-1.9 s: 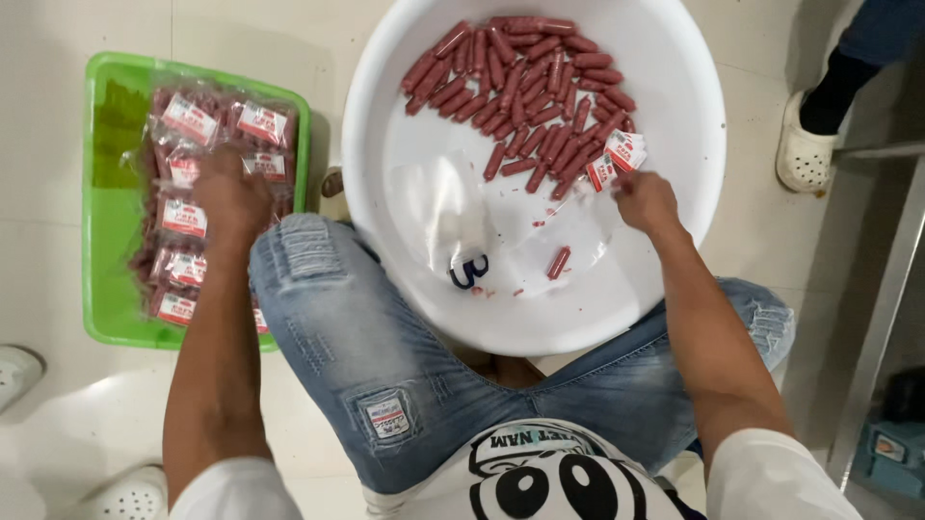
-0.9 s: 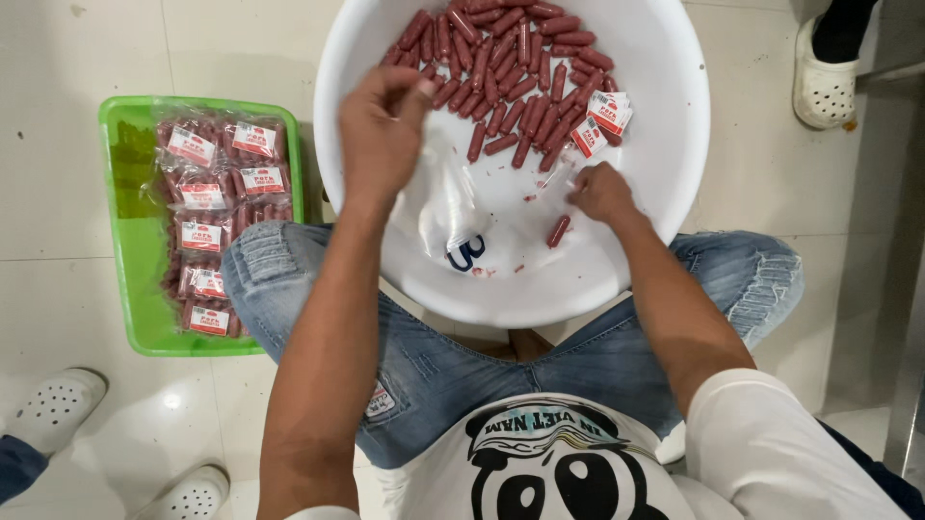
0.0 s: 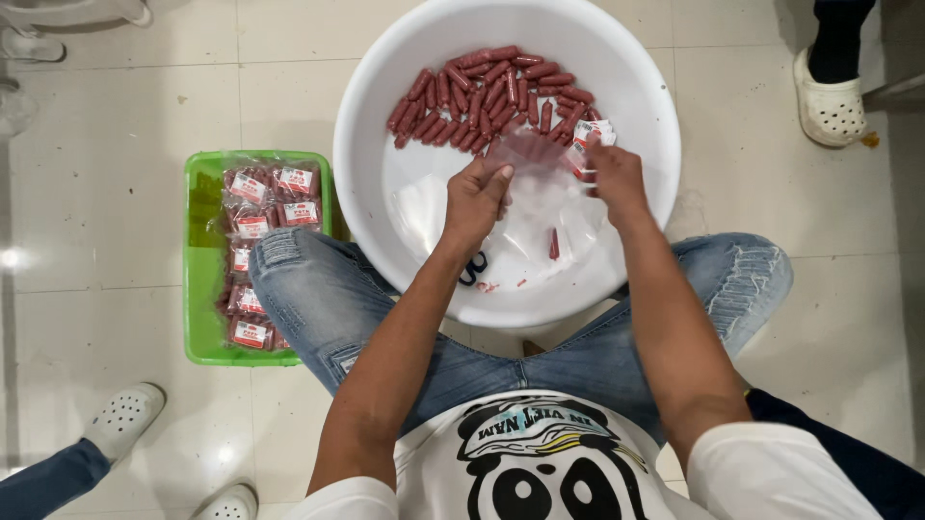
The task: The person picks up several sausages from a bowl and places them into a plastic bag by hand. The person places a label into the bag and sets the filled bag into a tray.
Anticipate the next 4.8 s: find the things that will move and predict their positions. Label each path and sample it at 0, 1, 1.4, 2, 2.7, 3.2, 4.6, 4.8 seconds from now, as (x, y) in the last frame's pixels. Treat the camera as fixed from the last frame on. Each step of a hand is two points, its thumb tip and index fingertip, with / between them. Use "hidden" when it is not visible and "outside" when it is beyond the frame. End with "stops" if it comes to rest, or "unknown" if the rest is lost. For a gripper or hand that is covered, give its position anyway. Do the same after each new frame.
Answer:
clear plastic bag: (535, 176) (512, 193) (525, 226) (516, 233) (563, 209) (532, 197) (420, 109) (455, 133)
handful of red sausages: hidden hidden hidden hidden hidden hidden (542, 98) (516, 125)
left hand: (510, 170)/(513, 167) (516, 176)/(515, 175) (513, 176)/(515, 188) (506, 209)/(496, 217) (537, 229)/(499, 194) (485, 163)/(500, 157) (429, 106)/(432, 106) (473, 119)/(479, 118)
right hand: (592, 135)/(585, 155) (490, 197)/(505, 201) (579, 166)/(556, 163) (525, 222)/(543, 222) (560, 175)/(568, 181) (502, 171)/(517, 148) (533, 112)/(531, 98) (498, 151)/(489, 120)

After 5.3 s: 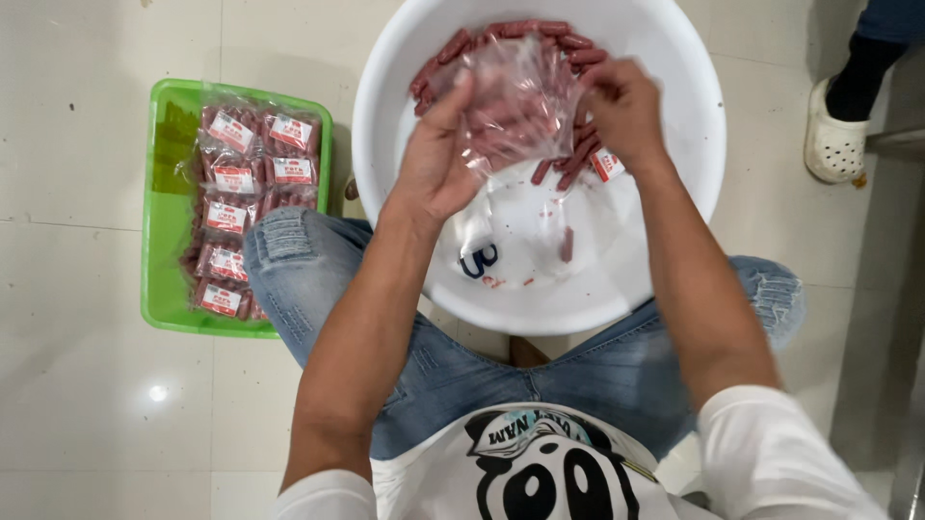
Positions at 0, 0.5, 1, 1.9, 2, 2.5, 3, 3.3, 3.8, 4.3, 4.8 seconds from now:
clear plastic bag: (513, 104) (485, 83) (553, 137) (541, 134) (532, 126) (487, 84) (491, 98) (531, 115) (528, 128) (495, 83) (530, 90)
handful of red sausages: (506, 127) (478, 103) (538, 155) (536, 161) (523, 156) (487, 119) (496, 127) (529, 143) (531, 161) (489, 122) (521, 127)
handful of red sausages: hidden hidden (616, 121) (540, 124) (522, 119) (475, 90) (484, 101) (520, 118) (521, 136) (480, 94) (515, 98)
handful of red sausages: hidden hidden hidden hidden hidden hidden (579, 106) (580, 97) (542, 92) (464, 43) (503, 54)
left hand: (470, 75)/(503, 82) (442, 61)/(480, 59) (524, 108)/(550, 117) (508, 79)/(552, 100) (473, 63)/(539, 85) (455, 75)/(479, 65) (471, 84)/(477, 77) (508, 89)/(519, 95) (527, 76)/(533, 101) (475, 67)/(475, 37) (516, 58)/(511, 74)
right hand: (585, 93)/(583, 84) (552, 147)/(548, 124) (593, 149)/(601, 137) (574, 99)/(579, 92) (622, 59)/(600, 62) (525, 132)/(524, 120) (568, 102)/(568, 95) (595, 98)/(602, 81) (542, 114)/(562, 99) (652, 104)/(639, 101) (617, 168)/(619, 166)

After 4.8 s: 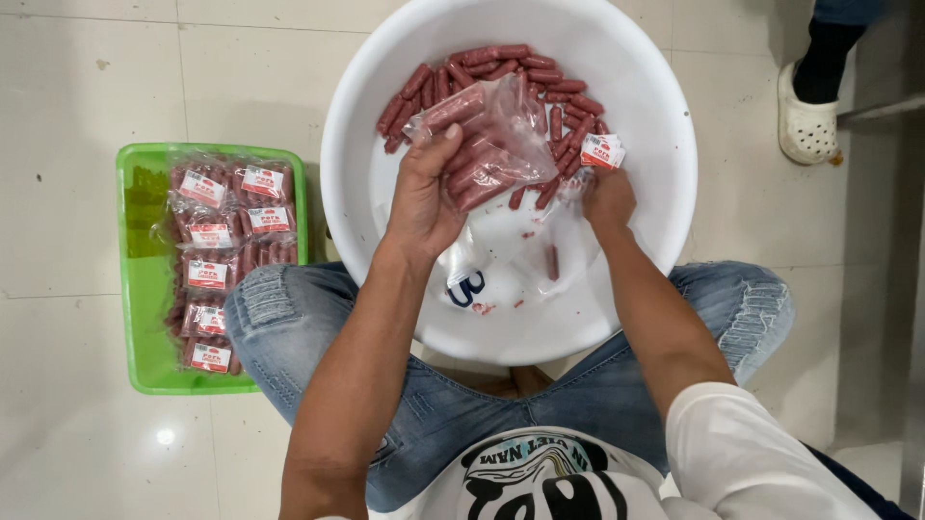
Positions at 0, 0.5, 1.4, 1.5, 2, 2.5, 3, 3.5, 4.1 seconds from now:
clear plastic bag: (484, 142) (520, 174) (541, 175) (537, 182) (536, 191) (542, 196) (543, 203) (537, 203) (523, 193)
handful of red sausages: (480, 178) (509, 209) (533, 211) (536, 217) (532, 219) (533, 226) (536, 233) (534, 232) (518, 222)
handful of red sausages: (470, 150) (500, 181) (529, 181) (530, 191) (526, 196) (530, 201) (533, 208) (531, 207) (518, 198)
handful of red sausages: (452, 110) (492, 142) (517, 145) (521, 156) (524, 162) (530, 167) (532, 173) (537, 177) (517, 167)
red and white paper label: (582, 182) (648, 172) (658, 147) (628, 165) (583, 186) (583, 193) (580, 194) hidden hidden
left hand: (466, 113)/(463, 128) (492, 155)/(502, 152) (507, 150)/(533, 158) (509, 154)/(538, 162) (504, 147)/(542, 164) (504, 155)/(546, 174) (508, 151)/(556, 174) (512, 162)/(546, 183) (508, 155)/(521, 165)
right hand: (589, 177)/(591, 174) (650, 165)/(658, 155) (676, 131)/(674, 143) (643, 148)/(646, 158) (592, 176)/(599, 172) (591, 184)/(602, 179) (582, 184)/(586, 178) (571, 192)/(559, 177) (540, 214)/(573, 153)

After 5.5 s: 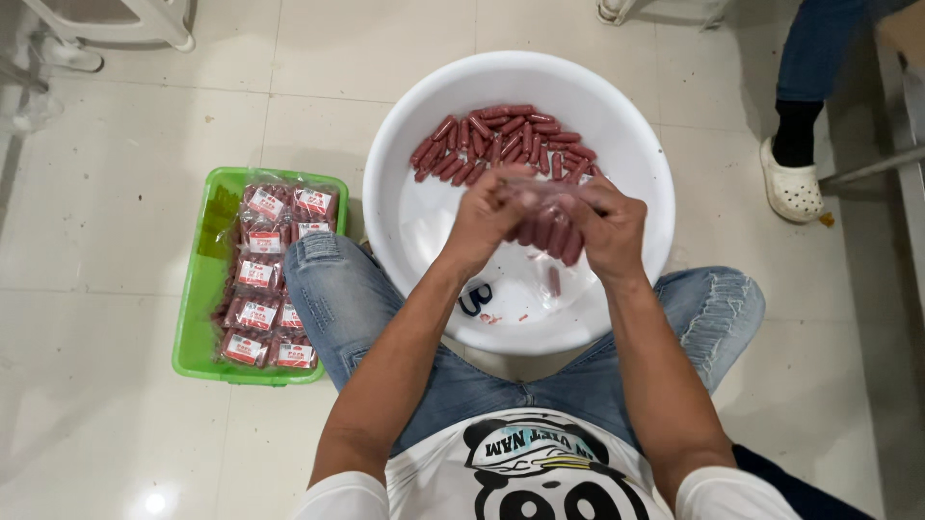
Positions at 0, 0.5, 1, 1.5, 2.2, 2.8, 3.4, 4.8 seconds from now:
clear plastic bag: (549, 217) (533, 195) (236, 200) (305, 243) (303, 229) stops
clear plastic bag: hidden hidden (549, 271) (549, 271) (549, 271) (560, 254) (560, 224) (536, 246)
left hand: (532, 198)/(528, 171) (521, 192)/(527, 180) (236, 205)/(243, 221) (318, 250)/(317, 251) (451, 155)/(454, 157) (550, 264)/(548, 214) (529, 209)/(517, 197) (527, 211)/(529, 223)
right hand: (566, 188)/(560, 197) (540, 184)/(550, 176) (523, 170)/(525, 176) (569, 244)/(571, 238) (564, 247)/(579, 242) (586, 251)/(575, 245) (608, 198)/(602, 204) (530, 223)/(542, 212)

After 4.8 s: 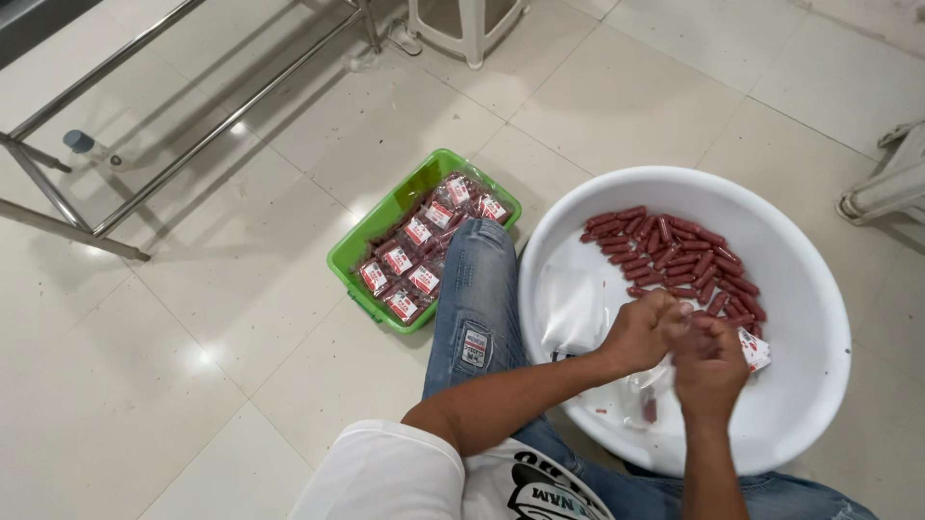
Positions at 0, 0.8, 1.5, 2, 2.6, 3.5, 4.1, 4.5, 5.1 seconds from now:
clear plastic bag: (672, 347) (661, 369) (667, 375) (676, 357) (690, 340) (700, 348) (735, 344) (719, 348) (674, 316)
left hand: (685, 309)/(679, 321) (671, 305)/(667, 321) (673, 349)/(669, 348) (663, 356)/(660, 359) (681, 344)/(658, 321) (654, 358)/(676, 316) (707, 331)/(702, 297) (685, 329)/(683, 332) (687, 288)/(689, 297)
right hand: (679, 324)/(697, 321) (698, 347)/(691, 339) (669, 373)/(664, 361) (662, 374)/(663, 366) (677, 360)/(676, 380) (715, 364)/(720, 361) (713, 328)/(739, 331) (707, 342)/(714, 332) (678, 295)/(687, 298)

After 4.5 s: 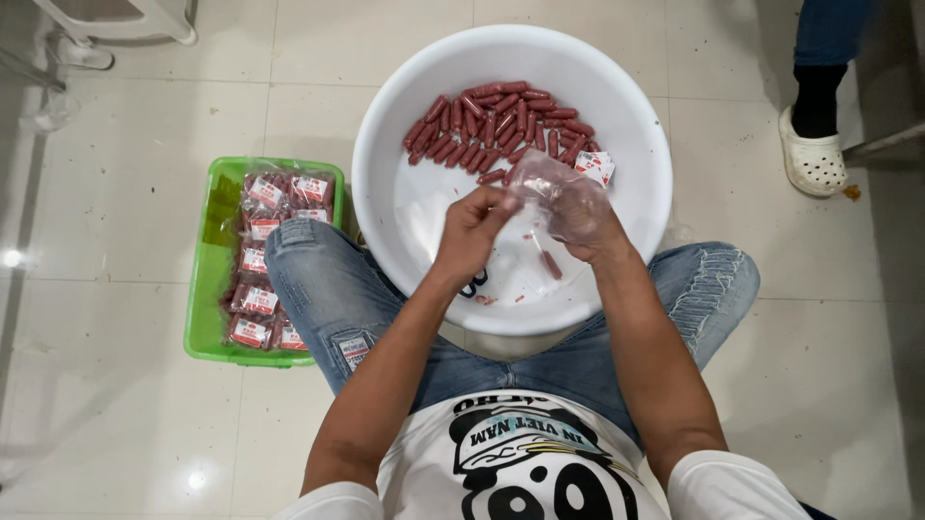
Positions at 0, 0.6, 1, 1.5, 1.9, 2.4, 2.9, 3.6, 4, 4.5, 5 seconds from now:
clear plastic bag: (556, 195) (507, 192) (429, 130) (388, 110) (404, 98) (457, 145) (506, 217) (397, 123) (405, 115) (404, 119) (530, 237)
handful of red sausages: hidden hidden hidden hidden hidden (567, 128) (522, 209) (384, 124) (397, 127) (393, 129) (524, 254)
handful of red sausages: hidden hidden hidden hidden hidden hidden hidden hidden hidden (514, 167) (563, 207)
left hand: (518, 202)/(518, 206) (494, 167)/(504, 171) (381, 115)/(405, 99) (362, 128)/(368, 102) (379, 110)/(374, 111) (436, 138)/(448, 131) (473, 193)/(500, 194) (345, 111)/(371, 94) (351, 114)/(373, 102) (361, 111)/(387, 103) (502, 209)/(528, 208)
right hand: (546, 196)/(545, 183) (499, 171)/(508, 168) (532, 121)/(532, 123) (499, 182)/(499, 165) (486, 180)/(489, 165) (559, 132)/(562, 128) (548, 209)/(538, 182) (517, 192)/(506, 189) (479, 165)/(479, 164) (495, 163)/(499, 155) (550, 218)/(547, 203)

